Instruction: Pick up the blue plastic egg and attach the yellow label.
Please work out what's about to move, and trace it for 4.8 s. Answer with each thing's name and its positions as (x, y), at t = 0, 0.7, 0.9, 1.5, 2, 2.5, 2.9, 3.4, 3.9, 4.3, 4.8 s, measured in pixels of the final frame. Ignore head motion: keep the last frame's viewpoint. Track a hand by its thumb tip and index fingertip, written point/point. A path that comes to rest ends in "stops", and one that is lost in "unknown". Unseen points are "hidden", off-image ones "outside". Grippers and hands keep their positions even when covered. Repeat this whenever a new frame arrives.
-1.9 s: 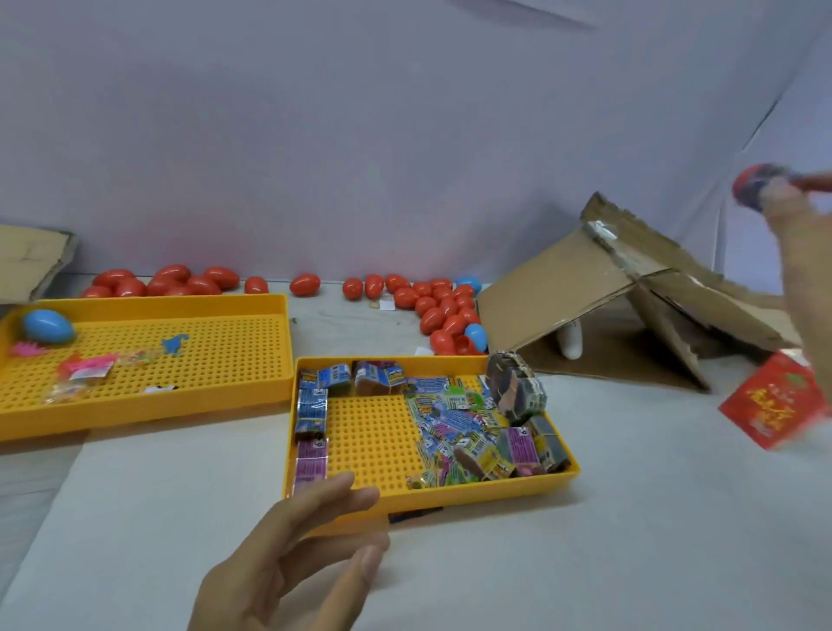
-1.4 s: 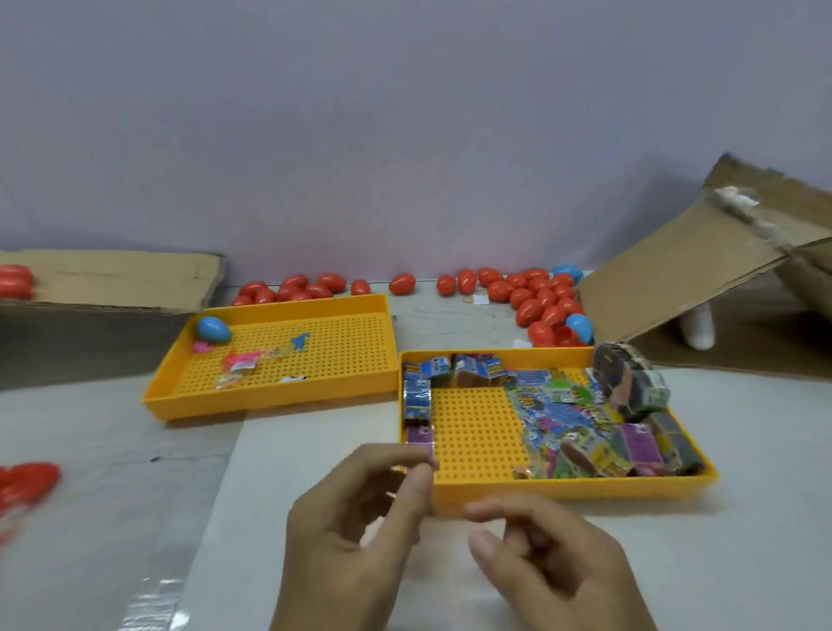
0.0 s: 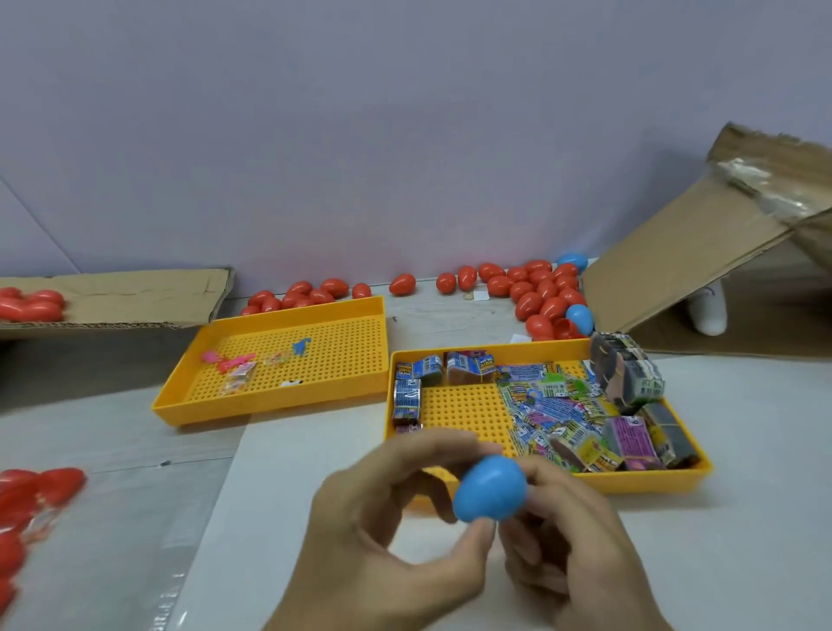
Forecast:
blue plastic egg: (490, 490) (477, 505) (475, 509) (480, 515) (474, 508) (482, 513) (468, 515) (450, 513) (450, 505) (431, 500) (413, 487)
yellow label sleeve: hidden hidden hidden hidden hidden hidden hidden hidden (497, 529) (496, 542) (490, 502)
left hand: (486, 522)/(486, 437) (465, 531)/(452, 481) (471, 544)/(463, 468) (454, 536)/(462, 490) (452, 542)/(459, 481) (462, 549)/(455, 471) (469, 543)/(459, 486) (451, 544)/(438, 485) (436, 517)/(462, 479) (461, 531)/(482, 519) (469, 549)/(456, 504)
right hand: (500, 508)/(476, 506) (473, 523)/(465, 506) (459, 574)/(490, 535) (487, 514)/(459, 530) (463, 571)/(459, 485) (496, 502)/(460, 516) (492, 495)/(487, 539) (508, 500)/(517, 473) (504, 537)/(491, 461) (498, 525)/(488, 487) (511, 512)/(502, 491)

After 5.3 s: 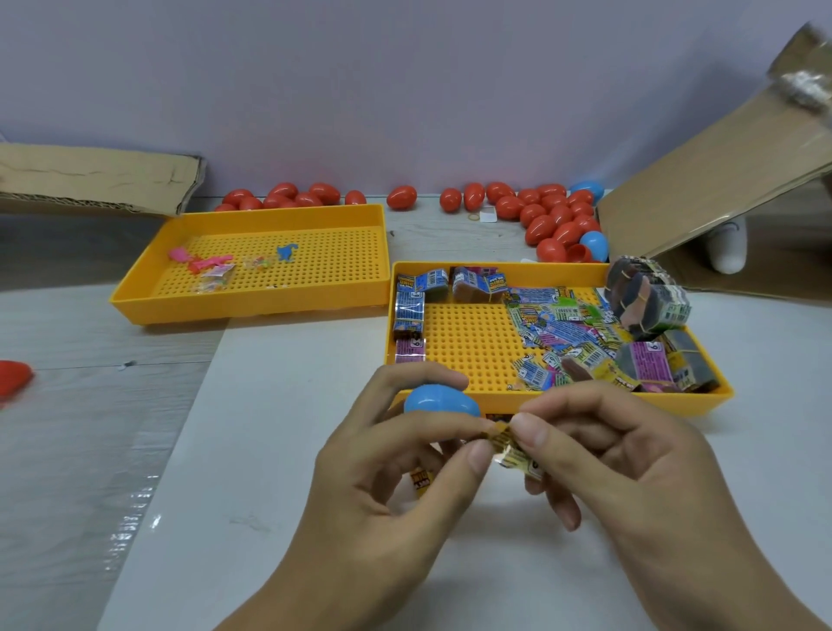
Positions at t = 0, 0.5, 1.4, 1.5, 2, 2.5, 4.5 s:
blue plastic egg: (441, 406) (445, 407) (465, 437) (469, 442) (471, 440) (470, 435) (507, 455)
yellow label sleeve: (512, 449) (502, 443) (510, 431) (509, 436) (508, 436) (511, 436) (535, 465)
left hand: (491, 445)/(504, 430) (497, 459)/(500, 437) (502, 467)/(486, 389) (503, 465)/(496, 396) (506, 472)/(491, 368) (495, 462)/(472, 386) (511, 485)/(502, 399)
right hand: (505, 456)/(509, 417) (520, 456)/(515, 451) (528, 460)/(507, 446) (524, 459)/(501, 449) (534, 471)/(490, 455) (527, 425)/(499, 449) (541, 447)/(477, 440)

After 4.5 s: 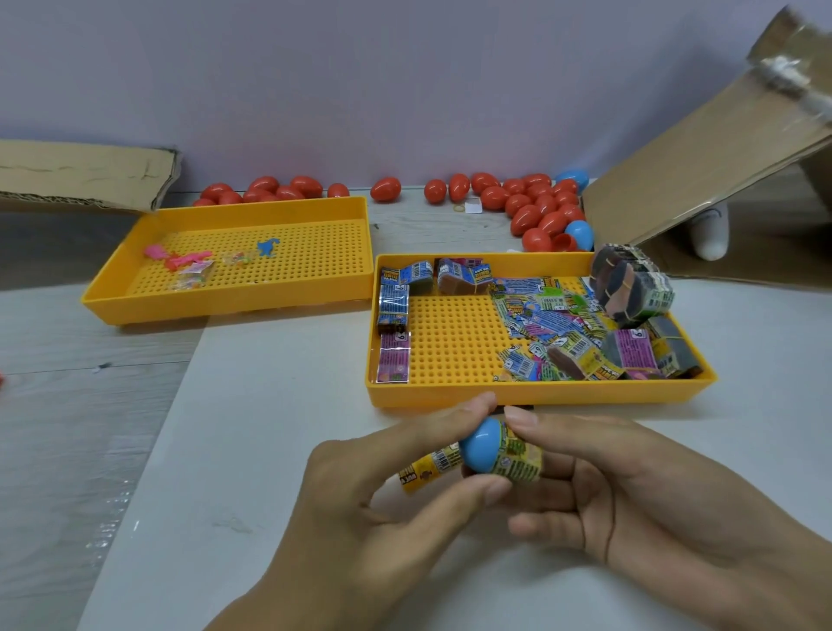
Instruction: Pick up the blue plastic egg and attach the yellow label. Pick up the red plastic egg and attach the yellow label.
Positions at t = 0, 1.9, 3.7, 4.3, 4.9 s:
blue plastic egg: (490, 448) outside hidden hidden hidden
yellow label sleeve: (519, 457) outside hidden hidden hidden
red plastic egg: (525, 220) (525, 220) (569, 201) (438, 431) (437, 405)
left hand: (495, 478)/(485, 391) (456, 438)/(457, 421) (568, 239)/(577, 164) (436, 465)/(440, 386) (428, 428)/(421, 391)
right hand: (523, 438)/(461, 433) outside (409, 391)/(398, 414) (456, 374)/(446, 436) (466, 408)/(436, 399)

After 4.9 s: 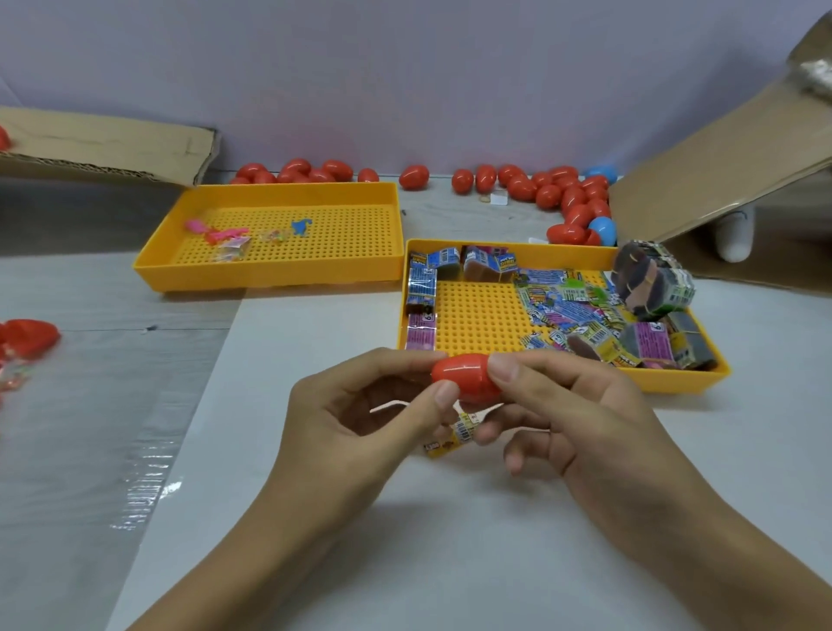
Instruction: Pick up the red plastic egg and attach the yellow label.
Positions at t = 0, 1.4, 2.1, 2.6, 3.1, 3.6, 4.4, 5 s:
yellow label sleeve: (451, 436) (451, 436) (437, 448) (456, 377) (463, 408) (469, 393) (495, 393) (476, 402)
red plastic egg: (467, 377) (463, 392) (393, 352) (379, 387) (393, 400) (390, 404) (426, 390) (437, 393)
left hand: (459, 396)/(452, 364) (465, 424)/(460, 348) (411, 368)/(412, 307) (433, 383)/(447, 388) (454, 411)/(447, 410) (453, 405)/(453, 407) (451, 410)/(451, 328) (460, 425)/(464, 334)
right hand: (499, 377)/(466, 371) (489, 393)/(457, 400) (452, 448)/(443, 435) (480, 400)/(465, 387) (482, 414)/(466, 433) (499, 401)/(469, 397) (493, 390)/(483, 370) (491, 398)/(470, 379)

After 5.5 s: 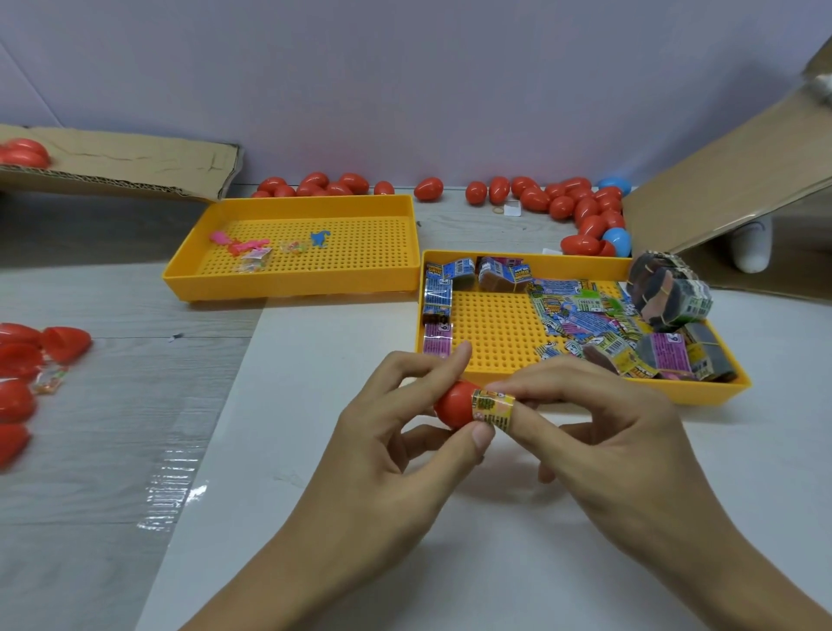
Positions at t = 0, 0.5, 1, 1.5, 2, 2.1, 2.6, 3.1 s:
yellow label sleeve: (493, 409) (502, 399) (505, 401) (518, 417) (525, 430) (524, 431) (517, 435) (506, 380)
red plastic egg: (460, 405) (469, 391) (471, 391) (490, 406) (497, 416) (497, 417) (494, 429) (502, 379)
left hand: (485, 431)/(482, 341) (477, 418)/(473, 349) (480, 415)/(476, 345) (498, 432)/(481, 357) (497, 444)/(486, 364) (505, 444)/(486, 363) (509, 452)/(496, 370) (489, 432)/(474, 336)
right hand: (496, 411)/(486, 391) (533, 409)/(503, 376) (510, 410)/(484, 382) (517, 398)/(473, 402) (511, 395)/(467, 399) (511, 396)/(468, 401) (491, 415)/(482, 423) (504, 419)/(518, 359)

